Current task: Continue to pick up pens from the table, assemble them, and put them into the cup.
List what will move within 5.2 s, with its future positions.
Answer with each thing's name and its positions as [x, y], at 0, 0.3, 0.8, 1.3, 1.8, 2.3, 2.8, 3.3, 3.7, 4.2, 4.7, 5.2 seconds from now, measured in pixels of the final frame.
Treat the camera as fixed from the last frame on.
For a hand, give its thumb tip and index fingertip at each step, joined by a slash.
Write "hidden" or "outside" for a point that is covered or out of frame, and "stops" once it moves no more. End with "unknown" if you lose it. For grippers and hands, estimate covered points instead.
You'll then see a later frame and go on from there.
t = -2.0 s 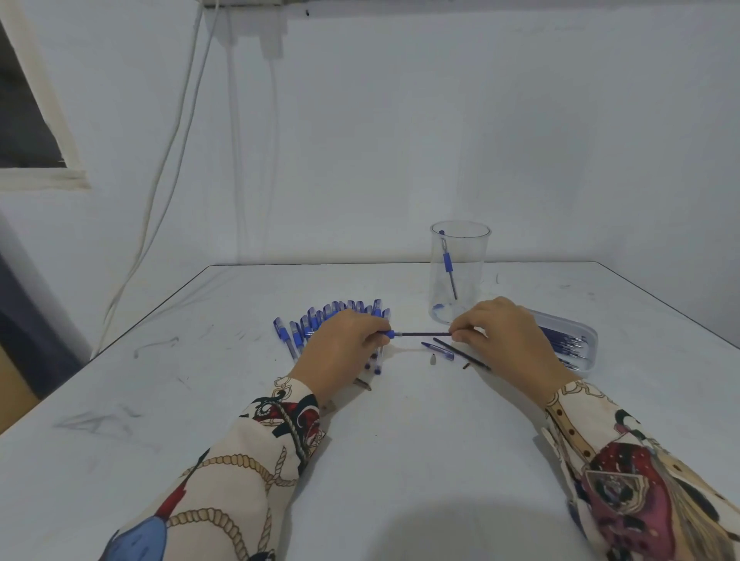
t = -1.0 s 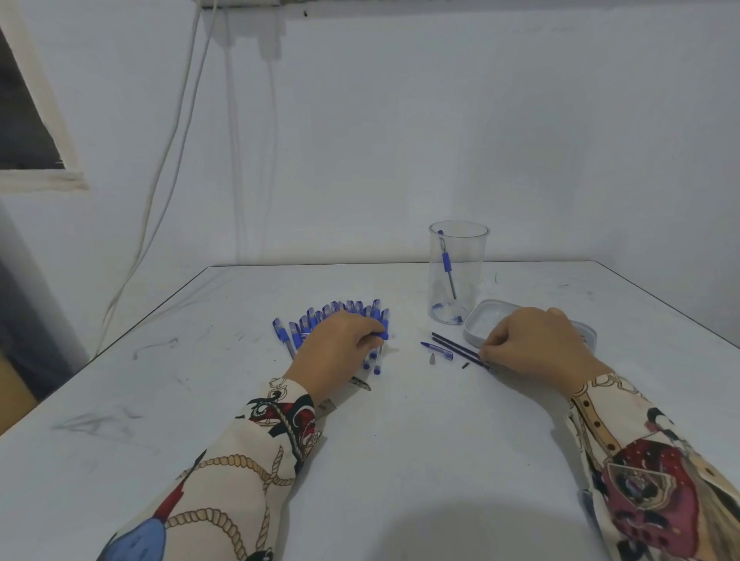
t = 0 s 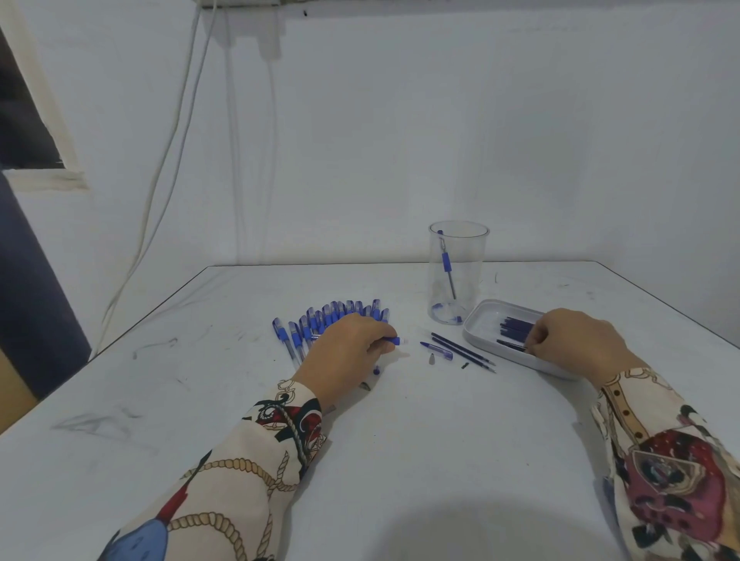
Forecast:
clear pen with blue grip: [385, 340] [385, 338] [385, 332] [386, 333] [396, 340] [394, 337] [403, 343] [393, 339] [392, 333] [392, 332] [398, 332] [399, 330]
dark blue ink refill: [524, 347] [501, 315] [454, 336] [454, 338] [438, 341] [430, 338] [422, 343] [411, 339] [410, 333] [411, 332] hidden hidden
small metal pen tip: [431, 359] [431, 359] [431, 359] [431, 359] [431, 359] [431, 359] [432, 357] [432, 356] [431, 330] [429, 330] [421, 331] [422, 330]
left hand: [390, 334]/[396, 329] [389, 332]/[396, 327] [390, 327]/[395, 322] [390, 329]/[395, 324] [403, 336]/[407, 329] [400, 332]/[403, 328] [412, 339]/[413, 333] [399, 334]/[402, 330] [398, 329]/[400, 325] [398, 328]/[400, 325] stops
right hand: [532, 340]/[528, 349] [506, 315]/[497, 314] [461, 331]/[449, 329] [458, 333]/[448, 331] [445, 336]/[434, 328] [443, 335]/[441, 328] [421, 344]/[415, 322] [431, 347]/[427, 351] [433, 326]/[430, 319] [432, 328]/[429, 320] [422, 330]/[420, 327] [426, 325]/[420, 327]

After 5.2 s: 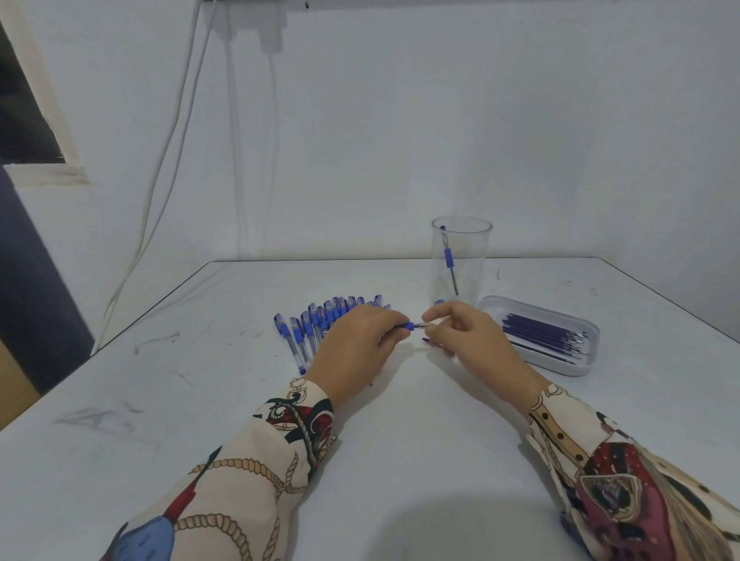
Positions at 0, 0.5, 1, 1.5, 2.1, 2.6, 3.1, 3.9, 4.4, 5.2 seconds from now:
clear pen with blue grip: [401, 326] [403, 328] [404, 328] [404, 330] [386, 329] [388, 330] [399, 332] [404, 316] [413, 315] [472, 234]
clear pen cap with blue clip: hidden hidden hidden hidden [432, 345] [419, 328] [419, 332] [430, 313] [447, 305] [490, 204]
small metal pen tip: [424, 326] [422, 328] [422, 328] [423, 330] [409, 328] hidden hidden hidden hidden hidden
left hand: [406, 324]/[408, 319] [408, 327]/[409, 321] [409, 327]/[410, 322] [409, 329]/[410, 323] [391, 323]/[393, 320] [393, 323]/[396, 320] [406, 329]/[399, 325] [410, 309]/[411, 305] [417, 314]/[414, 282] [463, 285]/[434, 255]
right hand: [428, 321]/[422, 322] [424, 318]/[419, 331] [425, 318]/[423, 327] [422, 320]/[423, 332] [436, 338]/[434, 337] [435, 328]/[427, 327] [428, 331]/[422, 324] [438, 303]/[436, 291] [440, 307]/[439, 300] [491, 202]/[479, 193]

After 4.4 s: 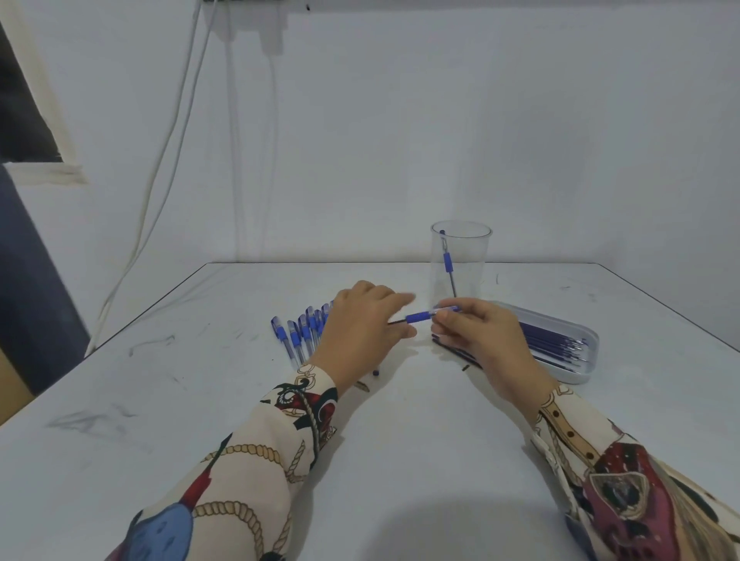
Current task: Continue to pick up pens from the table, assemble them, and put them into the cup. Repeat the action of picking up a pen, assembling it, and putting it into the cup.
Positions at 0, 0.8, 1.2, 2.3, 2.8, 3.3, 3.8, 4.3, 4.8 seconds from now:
clear pen with blue grip: [410, 319] [471, 238] [459, 269] [461, 276] stops
clear pen with blue grip: hidden hidden hidden hidden [414, 333] [406, 354] [387, 352] [370, 345] [392, 349]
clear pen cap with blue clip: [445, 310] [489, 209] [467, 237] [479, 244] stops
clear pen cap with blue clip: hidden hidden hidden hidden [444, 325] [427, 353] [419, 355] [417, 351] hidden
small metal pen tip: hidden hidden hidden hidden hidden hidden hidden [395, 343] [413, 350]
left hand: [415, 319]/[412, 286] [461, 290]/[432, 259] [461, 289]/[432, 259] [379, 324]/[373, 322] [407, 321]/[405, 320] [418, 351]/[413, 354] [413, 351]/[406, 344] [386, 332]/[387, 339] [399, 343]/[404, 342]
right hand: [439, 313]/[438, 305] [491, 207]/[478, 197] [478, 222]/[459, 225] [442, 327]/[430, 332] [444, 331]/[436, 303] [422, 355]/[410, 354] [420, 354]/[413, 350] [424, 339]/[417, 338] [413, 342]/[405, 342]

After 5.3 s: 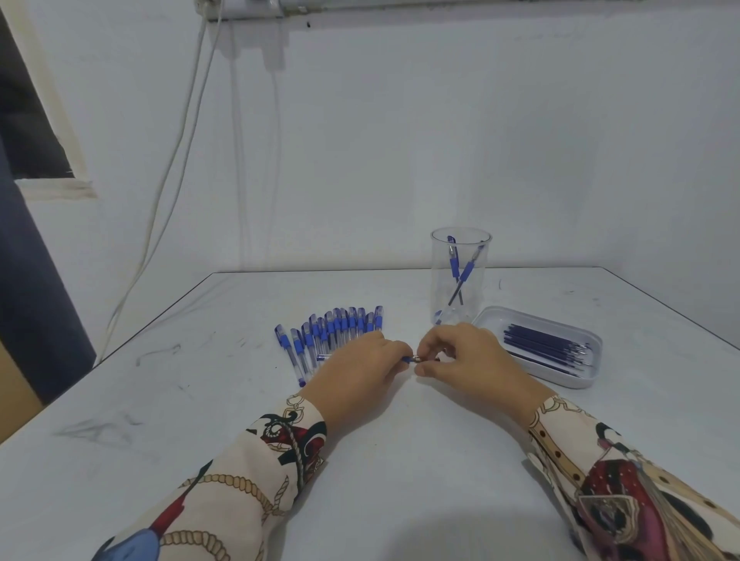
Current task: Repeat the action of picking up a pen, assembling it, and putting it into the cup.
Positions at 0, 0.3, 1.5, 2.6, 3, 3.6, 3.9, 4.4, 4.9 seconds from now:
clear pen with blue grip: [398, 360] [400, 358] [391, 356] [389, 352] [373, 347] [372, 349] [373, 350] [376, 351] [383, 353]
dark blue ink refill: hidden hidden hidden [420, 353] [452, 344] [463, 349] [462, 355] [467, 355] [460, 352]
small metal pen tip: [417, 360] [416, 358] [443, 361] stops
left hand: [405, 354]/[410, 355] [407, 352]/[412, 353] [399, 349]/[409, 344] [397, 346]/[403, 340] [379, 339]/[387, 336] [376, 340]/[382, 343] [378, 341]/[384, 341] [382, 342]/[390, 337] [388, 344]/[396, 342]
right hand: [413, 360]/[417, 358] [413, 352]/[415, 360] [449, 354]/[435, 356] [438, 342]/[430, 342] [481, 334]/[476, 339] [479, 338]/[474, 343] [476, 346]/[474, 351] [480, 343]/[479, 354] [529, 343]/[525, 350]

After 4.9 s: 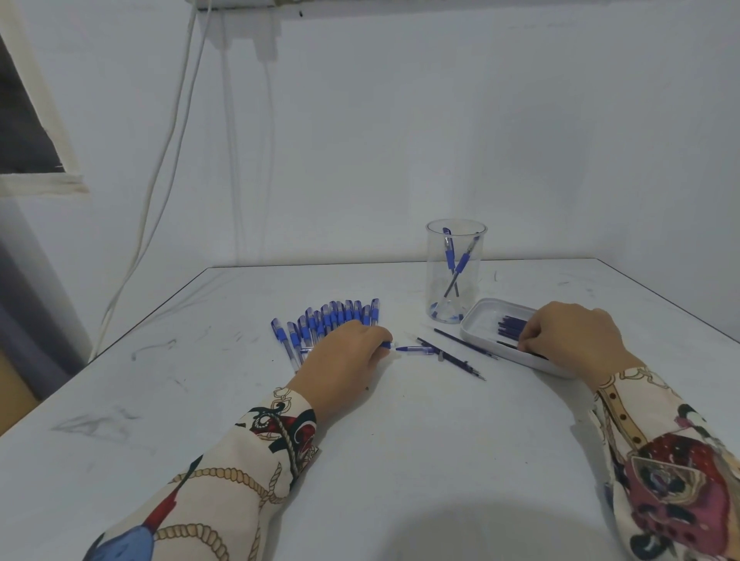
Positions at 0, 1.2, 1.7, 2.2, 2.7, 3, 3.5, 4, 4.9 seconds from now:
clear pen with blue grip: [379, 345] [381, 346] [383, 340] [384, 338] [391, 344] [389, 344] [396, 348] [390, 345] [380, 341]
dark blue ink refill: hidden [519, 329] [439, 338] [444, 338] [433, 344] [436, 343] [423, 346] [407, 345] [398, 340]
left hand: [384, 336]/[392, 334] [387, 338]/[394, 336] [389, 336]/[394, 329] [388, 335]/[393, 326] [398, 341]/[403, 332] [397, 338]/[401, 330] [405, 344]/[408, 338] [397, 339]/[400, 336] [384, 335]/[389, 330]
right hand: [524, 334]/[520, 340] [518, 325]/[524, 333] [440, 332]/[433, 328] [448, 328]/[438, 325] [437, 342]/[428, 336] [434, 341]/[428, 320] [417, 349]/[412, 331] [426, 339]/[415, 315] [435, 333]/[432, 340]

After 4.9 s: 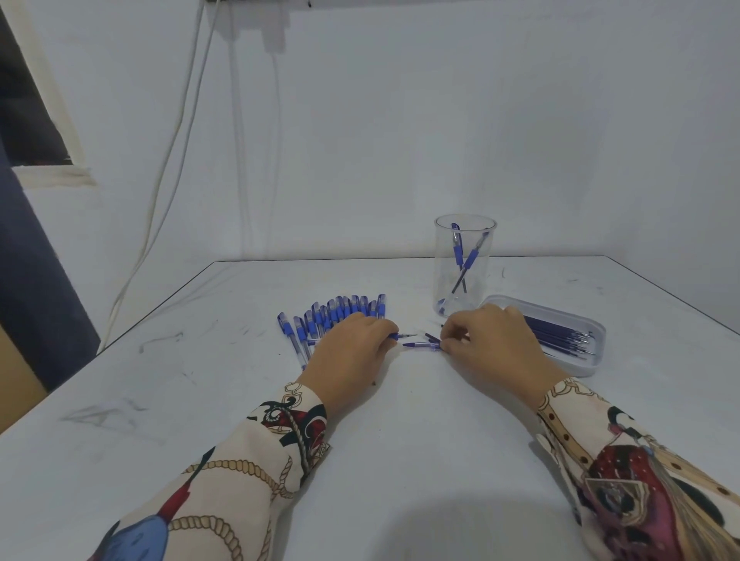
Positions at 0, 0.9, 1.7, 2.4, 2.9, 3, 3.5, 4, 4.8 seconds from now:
clear pen with blue grip: [387, 337] [396, 332] [400, 332] [403, 333] [397, 334] stops
dark blue ink refill: [461, 356] [461, 356] [461, 356] [461, 356] [461, 356] [461, 356] [461, 356] [461, 356] [435, 361]
clear pen cap with blue clip: [422, 346] [422, 346] [422, 346] [422, 346] [422, 346] [422, 346] [418, 331] stops
small metal pen tip: [445, 346] [426, 330] [421, 332] [423, 333] [419, 332] [411, 331] hidden hidden hidden
left hand: [392, 330]/[397, 326] [400, 334]/[401, 326] [402, 336]/[405, 326] [405, 338]/[408, 329] [400, 333]/[402, 327] [393, 328]/[397, 324] [391, 333]/[397, 327] [405, 330]/[401, 326] [399, 327]/[396, 324]
right hand: [443, 330]/[440, 336] [425, 332]/[426, 323] [423, 323]/[419, 339] [424, 315]/[423, 343] [432, 319]/[422, 331] [427, 329]/[419, 331] [434, 322]/[427, 326] [428, 339]/[419, 321] [441, 353]/[437, 299]

